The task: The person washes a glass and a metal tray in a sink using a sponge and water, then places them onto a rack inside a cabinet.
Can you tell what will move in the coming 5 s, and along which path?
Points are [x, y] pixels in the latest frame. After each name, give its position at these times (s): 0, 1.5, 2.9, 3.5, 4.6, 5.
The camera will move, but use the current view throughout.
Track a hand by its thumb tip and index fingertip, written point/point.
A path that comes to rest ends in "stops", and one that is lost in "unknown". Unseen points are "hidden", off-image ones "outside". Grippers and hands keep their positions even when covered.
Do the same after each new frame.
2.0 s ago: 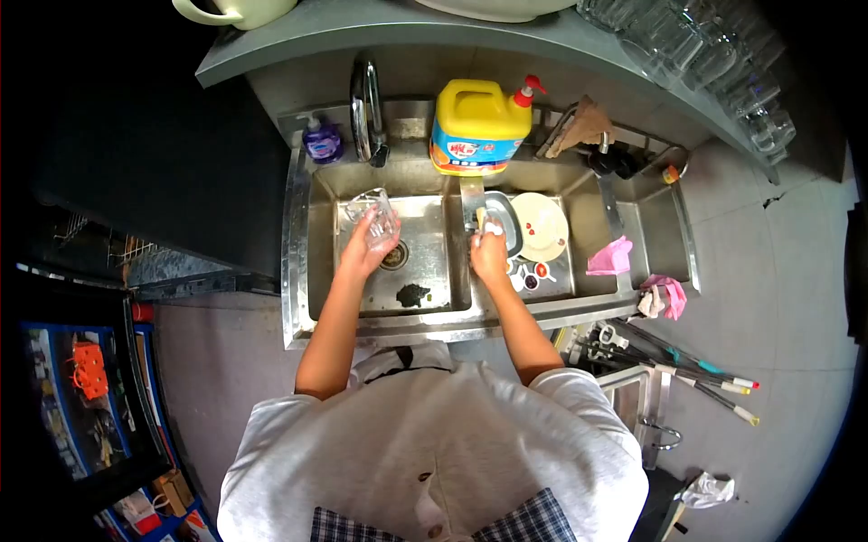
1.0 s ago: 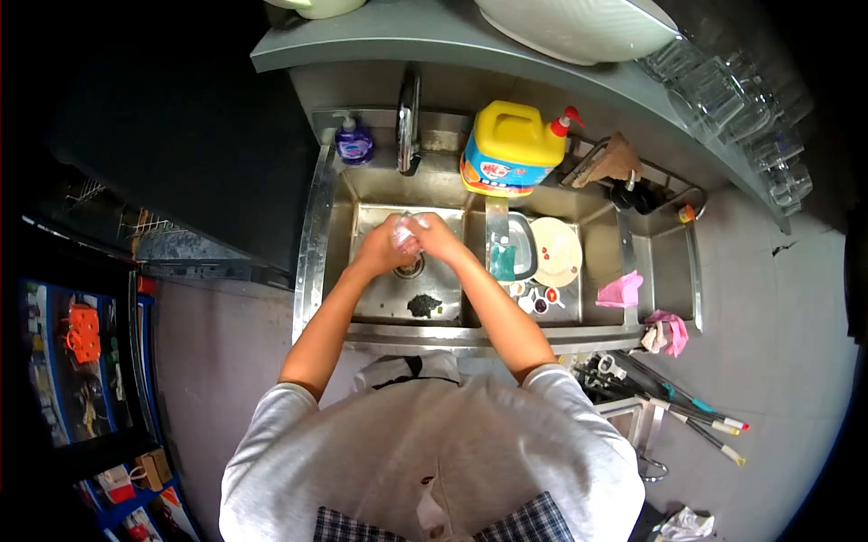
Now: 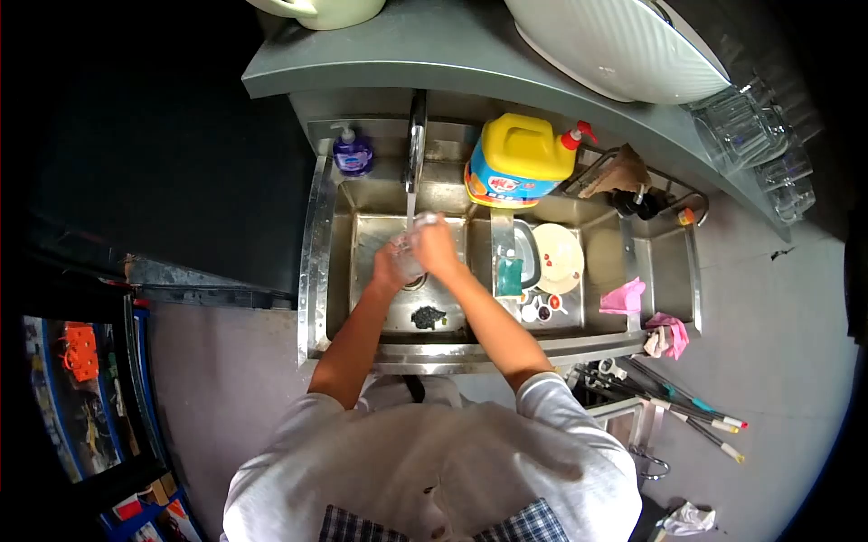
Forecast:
left hand: [396, 244]/[411, 237] [388, 240]/[394, 238] [405, 227]/[402, 230] [384, 228]/[408, 232] [421, 255]/[404, 224] [391, 271]/[376, 253]
right hand: [413, 236]/[414, 229] [419, 242]/[409, 238] [415, 239]/[399, 244] [411, 220]/[416, 227] [421, 236]/[406, 242] [418, 244]/[407, 238]

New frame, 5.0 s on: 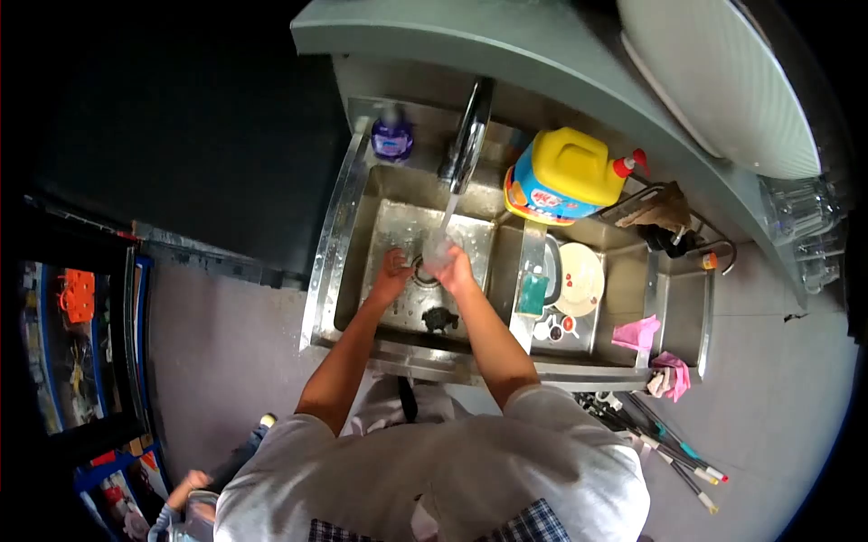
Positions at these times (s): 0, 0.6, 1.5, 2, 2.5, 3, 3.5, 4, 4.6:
clear glass mug: [437, 251] [421, 255] [443, 246] [440, 237] [426, 247] [422, 250] [433, 244] [426, 264] [409, 258]
left hand: [413, 268]/[401, 247] [419, 247]/[417, 247] [433, 239]/[430, 236] [423, 234]/[427, 224] [438, 265]/[427, 234] [427, 276]/[422, 244] [448, 259]/[437, 233] [429, 246]/[438, 259] [427, 268]/[405, 247]
right hand: [446, 245]/[436, 236] [429, 246]/[428, 245] [461, 229]/[447, 238] [444, 231]/[433, 228] [435, 251]/[422, 245] [415, 237]/[415, 243] [496, 232]/[491, 228] [483, 245]/[486, 232] [455, 196]/[456, 197]

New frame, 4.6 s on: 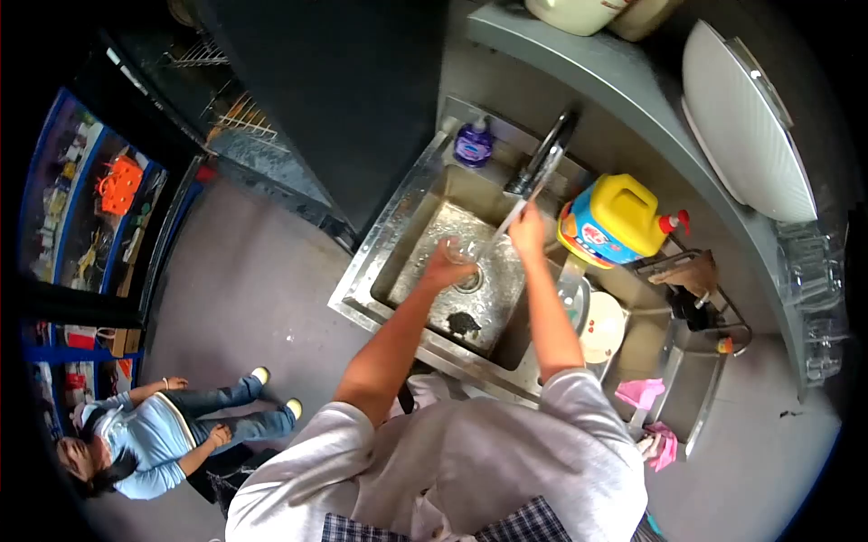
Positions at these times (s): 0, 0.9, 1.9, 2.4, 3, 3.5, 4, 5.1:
clear glass mug: [460, 252] [481, 242] [475, 250] [481, 257] [471, 241] [466, 260] [490, 273] [506, 315]
left hand: [474, 265]/[458, 242] [475, 260]/[480, 224] [474, 255]/[466, 229] [477, 233]/[488, 250] [490, 260]/[474, 227] [476, 281]/[467, 235] [412, 331]/[411, 312] [276, 249]/[302, 246]
right hand: [518, 207]/[518, 209] [495, 217]/[491, 223] [492, 244]/[476, 241] [499, 250]/[506, 254] [529, 187]/[533, 188] [486, 261]/[462, 253] [478, 287]/[502, 255] [494, 320]/[524, 307]

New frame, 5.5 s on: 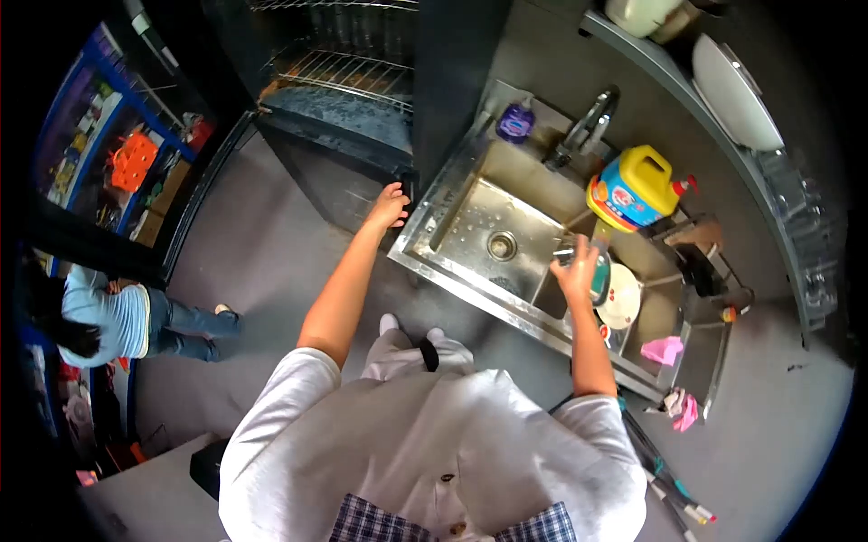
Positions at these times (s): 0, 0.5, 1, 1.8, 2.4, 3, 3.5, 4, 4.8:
clear glass mug: [570, 252] [573, 253] [539, 242] [333, 236] [379, 208] [391, 193] [405, 178] hidden hidden
black-framed cabinet door with mesh window: [332, 176] [321, 180] [272, 229] [266, 238] stops
left hand: [405, 198]/[401, 186] [387, 235]/[379, 210] [246, 313]/[222, 304] [337, 240]/[330, 222] [356, 220]/[354, 206] [352, 225]/[350, 213] [350, 223]/[349, 210] [346, 216]/[345, 205] [345, 213]/[344, 203]
right hand: [558, 263]/[582, 238] [558, 261]/[574, 233] [531, 251]/[549, 226] [346, 234]/[344, 236] [386, 203]/[389, 200] [387, 188]/[398, 189] [406, 175]/[411, 177] [402, 157]/[416, 149] [406, 164]/[420, 148]

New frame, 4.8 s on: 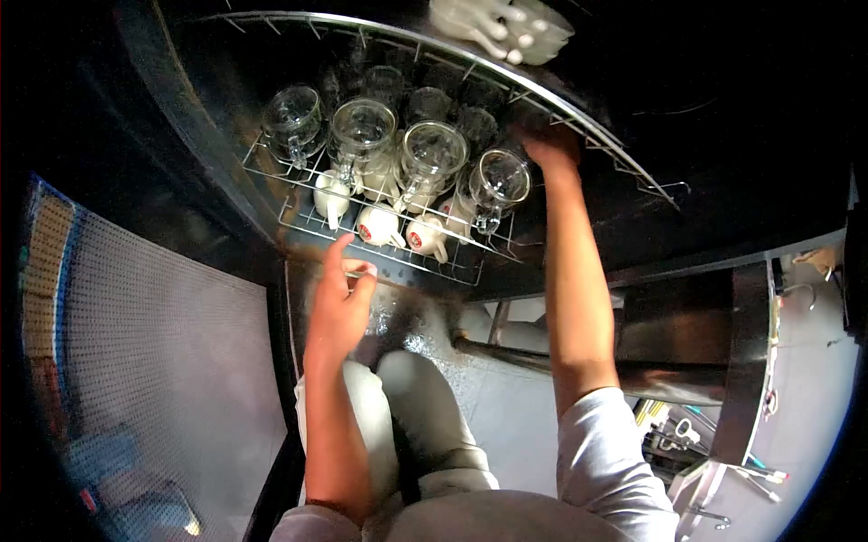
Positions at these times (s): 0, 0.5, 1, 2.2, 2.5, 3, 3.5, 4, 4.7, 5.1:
oblong metal tray: hidden hidden hidden [738, 301] [733, 303] [787, 333] [832, 322] [733, 286] [660, 297] [660, 288]
oblong metal tray: hidden hidden hidden hidden hidden [795, 331] hidden hidden [660, 315] hidden
left hand: [369, 273]/[353, 241] [357, 406]/[343, 383] outside [718, 524]/[718, 528] [715, 529]/[715, 533] [802, 435]/[802, 433] [833, 322]/[820, 306] [708, 271]/[696, 253] [643, 284]/[625, 263] [643, 308]/[626, 297]
right hand: [507, 124]/[545, 91] [594, 298]/[572, 295] [638, 531]/[630, 529] [737, 332]/[737, 334] [736, 332]/[733, 332] [790, 354]/[789, 355] [830, 355]/[831, 362] [757, 337]/[750, 335] [685, 315]/[675, 317] [679, 316]/[674, 318]

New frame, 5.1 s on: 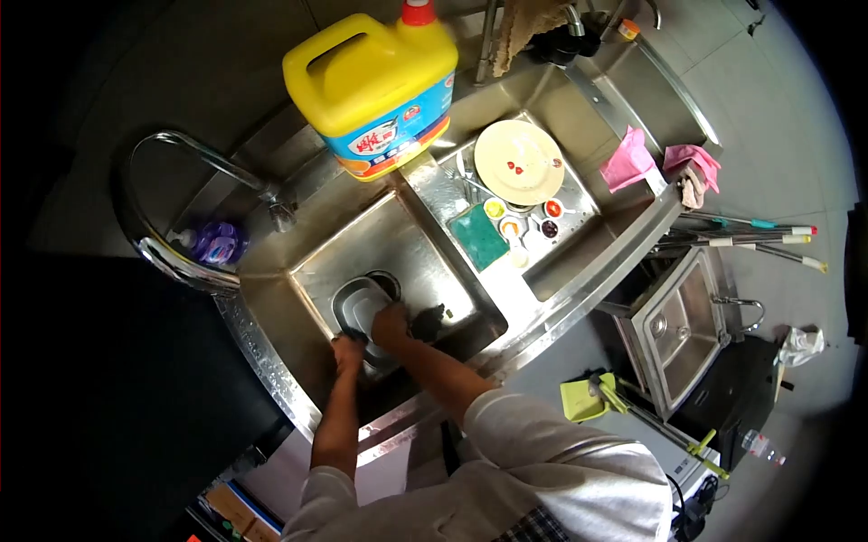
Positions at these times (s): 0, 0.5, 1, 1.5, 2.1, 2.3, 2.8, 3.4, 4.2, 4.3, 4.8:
green and yellow sponge: [477, 236] [477, 236] [477, 236] [477, 236] [477, 236] [477, 236] [477, 236] [477, 236] [466, 226] [464, 222] [389, 344]
oblong metal tray: [364, 313] [362, 320] [357, 322] [343, 314] [326, 300] [333, 293] [335, 299] [328, 305] [338, 348] [338, 341] [376, 332]
left hand: [363, 338]/[352, 338] [359, 335]/[341, 337] [349, 331]/[335, 335] [319, 330]/[301, 320] [318, 328]/[309, 320] [327, 314]/[317, 307] [362, 301]/[336, 284] [333, 301]/[302, 289] [329, 365]/[310, 358] [319, 363]/[314, 355] [343, 364]/[357, 336]
right hand: [381, 326]/[389, 318] [377, 321]/[390, 310] [374, 308]/[380, 303] [371, 288]/[376, 285] [294, 236]/[291, 216] [361, 277]/[360, 256] [369, 302]/[362, 297] [364, 306]/[359, 306] [461, 258]/[462, 207] [455, 255]/[457, 203] [402, 361]/[368, 345]

